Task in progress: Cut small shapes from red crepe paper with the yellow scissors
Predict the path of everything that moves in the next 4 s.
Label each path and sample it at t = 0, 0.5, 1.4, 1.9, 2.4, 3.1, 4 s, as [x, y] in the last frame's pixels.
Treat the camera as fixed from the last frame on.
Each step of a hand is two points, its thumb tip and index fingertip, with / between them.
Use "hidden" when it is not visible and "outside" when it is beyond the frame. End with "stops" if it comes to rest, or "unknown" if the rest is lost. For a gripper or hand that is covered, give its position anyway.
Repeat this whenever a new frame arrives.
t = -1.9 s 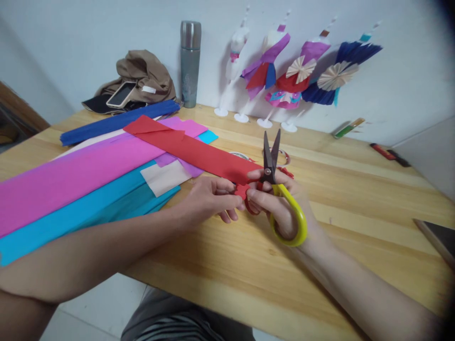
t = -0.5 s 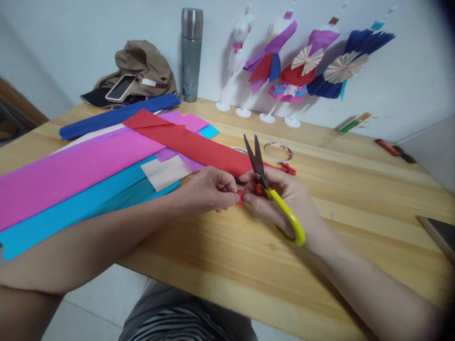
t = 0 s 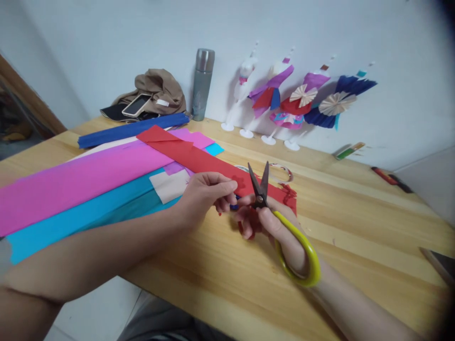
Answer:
yellow-handled scissors: [268, 210] [255, 218] [279, 198] [275, 200] [279, 199] [260, 218] [258, 218]
small red crepe paper piece: [237, 187] [237, 184] [245, 197] [247, 203] [246, 201] [242, 185] [240, 187]
left hand: [242, 185]/[233, 199] [239, 180]/[234, 197] [244, 198]/[242, 211] [246, 197]/[243, 209] [247, 201]/[238, 208] [242, 183]/[233, 198] [240, 185]/[231, 198]
right hand: [257, 208]/[240, 204] [233, 215]/[228, 207] [245, 200]/[252, 187] [246, 203]/[251, 190] [247, 200]/[252, 189] [248, 221]/[233, 217] [246, 220]/[226, 212]

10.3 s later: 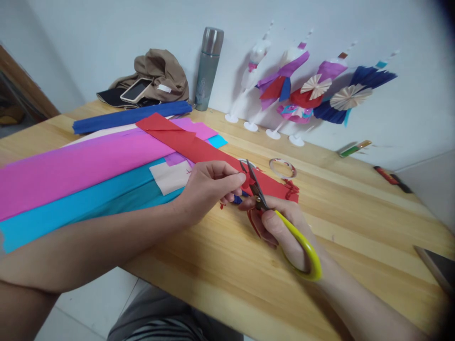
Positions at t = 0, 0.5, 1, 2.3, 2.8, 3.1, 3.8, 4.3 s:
yellow-handled scissors: [268, 209] [268, 209] [268, 210] [266, 210] [265, 211] [265, 211] [294, 197] [286, 197]
small red crepe paper piece: [247, 179] [249, 182] [251, 185] [251, 186] [251, 186] [251, 187] [254, 197] [253, 204]
left hand: [248, 177]/[241, 188] [249, 182]/[242, 192] [253, 185]/[242, 195] [251, 188]/[244, 200] [253, 189]/[245, 202] [254, 189]/[245, 203] [252, 198]/[244, 205] [254, 207]/[243, 212]
right hand: [260, 209]/[240, 213] [263, 210]/[238, 213] [262, 210]/[233, 210] [265, 211]/[240, 217] [267, 210]/[241, 217] [264, 209]/[241, 218] [255, 198]/[264, 186] [251, 200]/[260, 192]

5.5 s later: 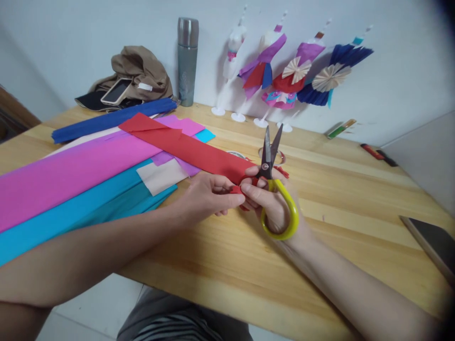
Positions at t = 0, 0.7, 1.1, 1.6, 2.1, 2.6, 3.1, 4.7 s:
yellow-handled scissors: [269, 181] [261, 188] [271, 180] [268, 184] [273, 182] [269, 180] [270, 183] [265, 184]
left hand: [247, 201]/[239, 204] [237, 204]/[227, 209] [242, 210]/[239, 204] [244, 197]/[237, 209] [242, 197]/[234, 208] [242, 205]/[234, 209] [238, 197]/[233, 207] [241, 205]/[233, 206]
right hand: [237, 184]/[249, 173] [231, 194]/[239, 183] [238, 184]/[249, 173] [234, 188]/[246, 177] [244, 183]/[249, 173] [238, 184]/[248, 173] [243, 180]/[249, 173] [236, 188]/[245, 176]

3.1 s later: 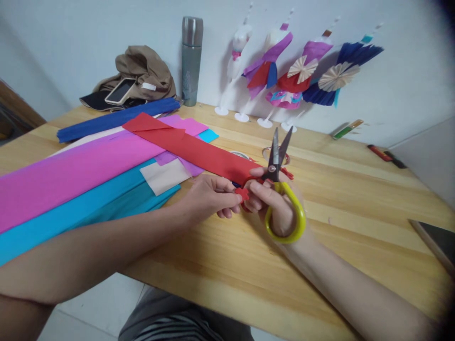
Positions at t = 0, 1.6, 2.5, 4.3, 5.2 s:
yellow-handled scissors: [276, 184] [270, 185] [270, 186] [272, 182] [266, 198]
small red crepe paper piece: [242, 194] [242, 197] [241, 194] [241, 191] [236, 180]
left hand: [242, 198]/[238, 208] [245, 206]/[238, 207] [245, 202]/[233, 205] [246, 199]/[237, 205] [235, 185]/[228, 193]
right hand: [248, 181]/[254, 174] [241, 189]/[250, 177] [238, 190]/[247, 179] [241, 187]/[248, 177] unknown

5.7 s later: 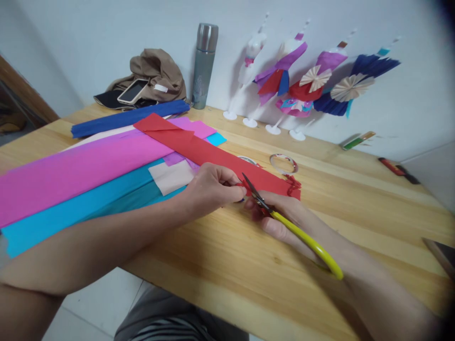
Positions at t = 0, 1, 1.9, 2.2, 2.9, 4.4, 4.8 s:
yellow-handled scissors: [273, 214] [273, 211] [274, 207] [272, 208] [271, 206] [267, 205] [265, 203]
left hand: [243, 191]/[238, 199] [245, 192]/[239, 199] [253, 187]/[243, 199] [246, 180]/[240, 193] [253, 191]/[243, 201] stops
right hand: [258, 223]/[259, 222] [258, 218]/[253, 217] [261, 210]/[253, 214] [258, 214]/[255, 216] [258, 209]/[250, 213] [255, 206]/[238, 213] [255, 204]/[246, 218]

